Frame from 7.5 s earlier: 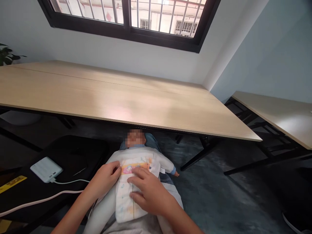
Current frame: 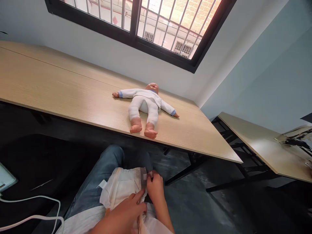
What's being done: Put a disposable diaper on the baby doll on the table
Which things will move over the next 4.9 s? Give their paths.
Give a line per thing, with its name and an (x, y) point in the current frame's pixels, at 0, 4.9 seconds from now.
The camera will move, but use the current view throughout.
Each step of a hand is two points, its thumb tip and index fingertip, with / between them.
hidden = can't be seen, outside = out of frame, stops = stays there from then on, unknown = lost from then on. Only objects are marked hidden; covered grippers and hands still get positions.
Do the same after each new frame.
white printed disposable diaper: (126, 190) (140, 129)
left hand: outside/(146, 218) (151, 125)/(144, 127)
right hand: (150, 175)/(147, 174) (161, 111)/(161, 112)

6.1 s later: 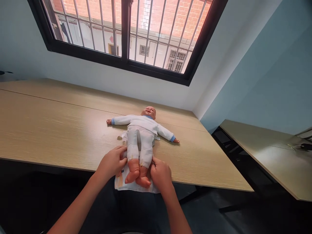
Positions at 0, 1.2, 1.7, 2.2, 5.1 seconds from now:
baby doll in white outfit: (143, 130) (140, 124) (142, 126) (141, 128) (140, 130)
white printed disposable diaper: (136, 166) (135, 157) (135, 157) (135, 157) hidden
left hand: (127, 157)/(131, 153) (136, 158)/(140, 159) (116, 158)/(127, 147) (113, 154)/(121, 150) unknown
right hand: (153, 163)/(147, 165) (141, 156)/(136, 156) (156, 157)/(152, 141) (159, 155)/(153, 145) (152, 136)/(155, 134)

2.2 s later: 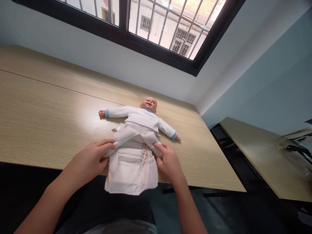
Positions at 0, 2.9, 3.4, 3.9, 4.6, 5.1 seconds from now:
baby doll in white outfit: (141, 125) (140, 126) (139, 128) (137, 131) (145, 128) (145, 128)
white printed disposable diaper: (133, 164) hidden (135, 165) (133, 166) (143, 155) (148, 137)
right hand: (160, 156)/(153, 145) (154, 135)/(157, 134) (153, 138)/(154, 137) (153, 153)/(144, 145) (162, 154)/(155, 157) (156, 128)/(154, 129)

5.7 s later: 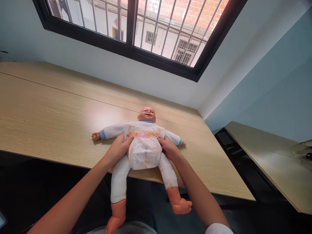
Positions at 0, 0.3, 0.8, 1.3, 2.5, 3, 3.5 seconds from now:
white printed disposable diaper: (145, 149) (144, 151) (145, 150) (145, 153) (143, 153) (139, 154) (138, 155)
left hand: (136, 135)/(138, 134) (131, 138)/(127, 141) (131, 135)/(131, 141) (160, 145)/(162, 150) (164, 151)/(164, 148) unknown
right hand: (155, 136)/(153, 137) (157, 137)/(156, 141) (157, 138)/(156, 142) (163, 137)/(165, 145) (158, 145)/(161, 141) (161, 147)/(166, 145) (161, 142)/(163, 146)

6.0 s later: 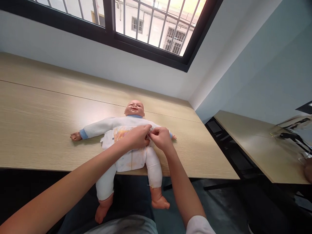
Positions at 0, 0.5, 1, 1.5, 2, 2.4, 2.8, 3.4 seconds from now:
white printed disposable diaper: (130, 151) (129, 151) (130, 151) (130, 151) (127, 152) (127, 151) (121, 150) (119, 158)
right hand: (151, 135)/(152, 139) (155, 132)/(156, 136) (154, 133)/(155, 136) (150, 134)/(149, 138) (148, 141)/(140, 142) (151, 141)/(144, 139) (131, 146)/(122, 144) (100, 144)/(103, 141)

